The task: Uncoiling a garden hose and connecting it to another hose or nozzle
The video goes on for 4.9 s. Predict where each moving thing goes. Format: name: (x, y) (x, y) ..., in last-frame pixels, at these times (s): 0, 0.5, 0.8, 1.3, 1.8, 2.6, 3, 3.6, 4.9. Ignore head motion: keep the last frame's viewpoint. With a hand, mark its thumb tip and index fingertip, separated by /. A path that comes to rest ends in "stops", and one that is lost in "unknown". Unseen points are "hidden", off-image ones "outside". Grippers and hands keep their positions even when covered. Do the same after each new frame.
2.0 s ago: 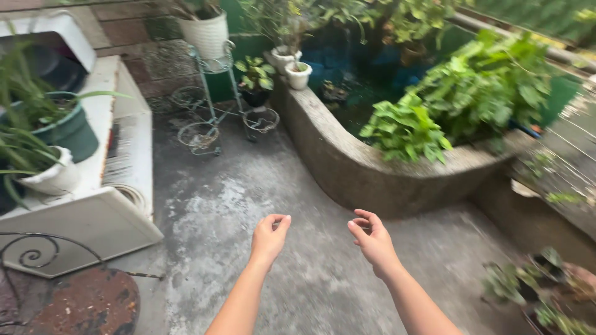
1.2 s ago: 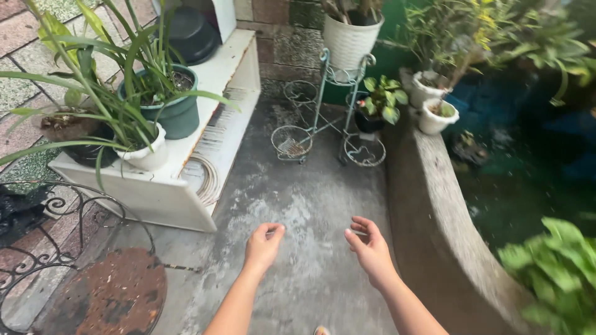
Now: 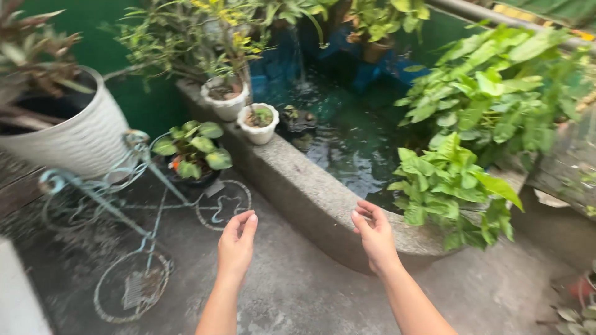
left hand: (253, 218)/(255, 214) (307, 194)/(310, 194) (314, 194)/(316, 196) (304, 198)/(307, 200) (296, 200)/(300, 200) (298, 204)/(302, 203) (298, 203)/(302, 202) (203, 260)/(208, 253) outside
right hand: (354, 214)/(357, 203) (399, 215)/(401, 207) (401, 216)/(403, 208) (391, 214)/(392, 205) (394, 215)/(395, 206) (394, 217)/(393, 209) (394, 215)/(394, 206) (293, 221)/(290, 209) outside

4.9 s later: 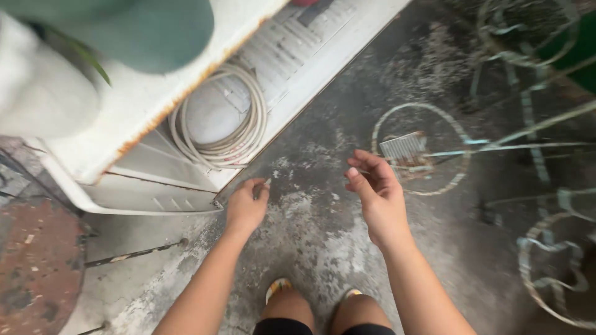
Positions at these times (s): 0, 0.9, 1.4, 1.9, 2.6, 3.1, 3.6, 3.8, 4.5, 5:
white hose: (223, 126) (222, 123) (243, 150) (262, 151) (278, 155) (312, 148) (306, 166) (317, 180) hidden hidden
left hand: (267, 187)/(263, 183) (235, 162)/(232, 150) (318, 208)/(311, 186) (254, 182)/(232, 178) (305, 173)/(303, 167) (269, 182)/(254, 181) (287, 153)/(288, 145) (294, 141)/(297, 134) (460, 55)/(475, 52) unknown
right hand: (350, 170)/(355, 153) (309, 177)/(309, 165) (295, 191)/(298, 187) (332, 206)/(332, 201) (322, 182)/(322, 178) (352, 154)/(358, 150) (373, 158)/(369, 160) (394, 170)/(388, 180) outside unknown

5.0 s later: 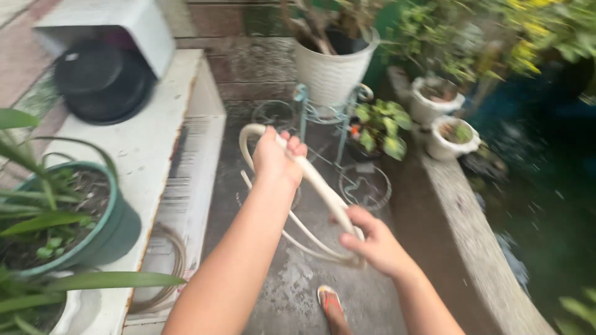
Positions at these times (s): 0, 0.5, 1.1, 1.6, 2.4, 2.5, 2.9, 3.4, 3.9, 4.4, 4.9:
white hose: (312, 200) (427, 270) outside outside outside outside outside outside outside outside outside
left hand: (273, 125)/(282, 129) (332, 234)/(330, 225) outside outside outside outside outside outside outside outside outside
right hand: (337, 228)/(333, 223) outside unknown

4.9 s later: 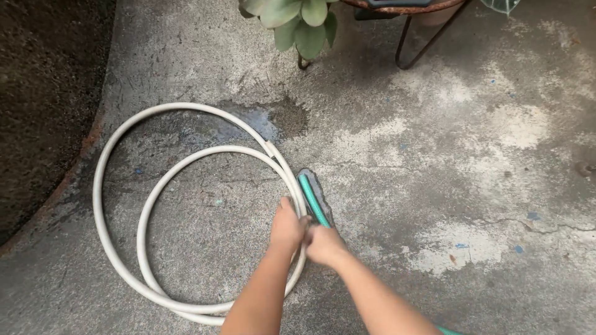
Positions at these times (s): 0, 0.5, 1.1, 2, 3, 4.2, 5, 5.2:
white hose: (203, 212) (196, 205) (187, 212) (177, 247) (170, 259) (178, 235) stops
green garden hose: (317, 209) (321, 218) (373, 246) (424, 210) (424, 243) (371, 212) (373, 229) (377, 217)
left hand: (310, 219)/(289, 202) (290, 228)/(289, 208) (295, 172)/(288, 154) (311, 219)/(324, 204) (319, 238)/(320, 240) (334, 232)/(335, 225) (342, 248)/(337, 245) (346, 242)/(339, 236)
right hand: (303, 248)/(302, 242) (332, 248)/(329, 226) (334, 182)/(339, 160) (372, 194)/(363, 193) (357, 229)/(349, 238) (371, 222)/(375, 223) (376, 237)/(371, 225) (380, 227)/(376, 219)

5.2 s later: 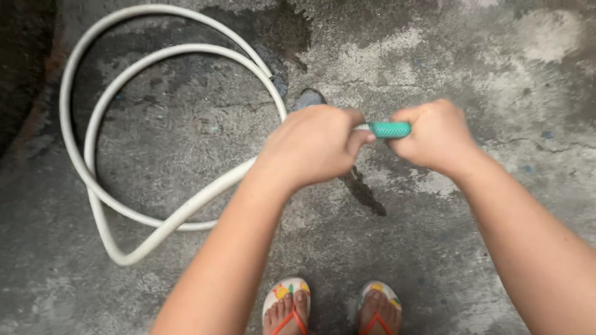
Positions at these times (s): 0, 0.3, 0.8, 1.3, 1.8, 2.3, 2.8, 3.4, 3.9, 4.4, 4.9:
white hose: (172, 135) (173, 134) (176, 141) (183, 144) (197, 136) (246, 86) (335, 48) (195, 43) hidden hidden hidden
green garden hose: (393, 129) (395, 126) (489, 172) (478, 172) (472, 155) (509, 131) (457, 97) (464, 122) (405, 118) (351, 114) (351, 114)
left hand: (367, 140)/(357, 140) (356, 137)/(346, 131) (354, 173)/(344, 168) (211, 155)/(203, 156) (148, 214)/(137, 219) (225, 112)/(220, 110) (266, 88)/(230, 25) outside unknown
right hand: (396, 141)/(391, 133) (402, 136)/(393, 128) (377, 169)/(374, 165) (373, 187)/(364, 153) (310, 200)/(290, 197) (290, 131)/(290, 114) outside outside unknown

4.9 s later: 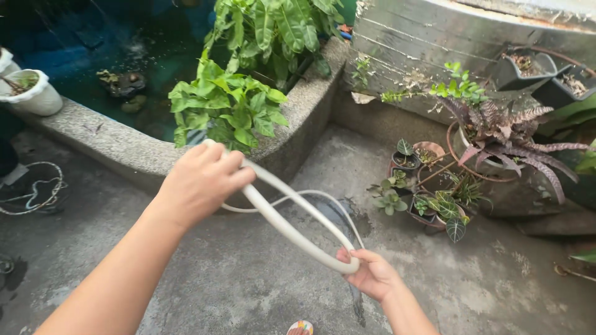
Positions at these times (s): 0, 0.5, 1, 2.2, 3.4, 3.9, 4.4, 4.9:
white hose: (289, 214) (241, 205) (141, 175) (153, 116) (353, 218) (353, 218) (353, 218) hidden
left hand: (237, 174)/(242, 174) (163, 201)/(157, 193) (152, 203)/(142, 183) (143, 125)/(149, 109) (167, 101)/(169, 109) (301, 169)/(300, 182) outside outside
right hand: (350, 254)/(345, 248) (292, 179)/(304, 163) (129, 145)/(153, 124) (141, 97)/(163, 101) (196, 114)/(208, 115) (366, 277)/(383, 275) outside unknown

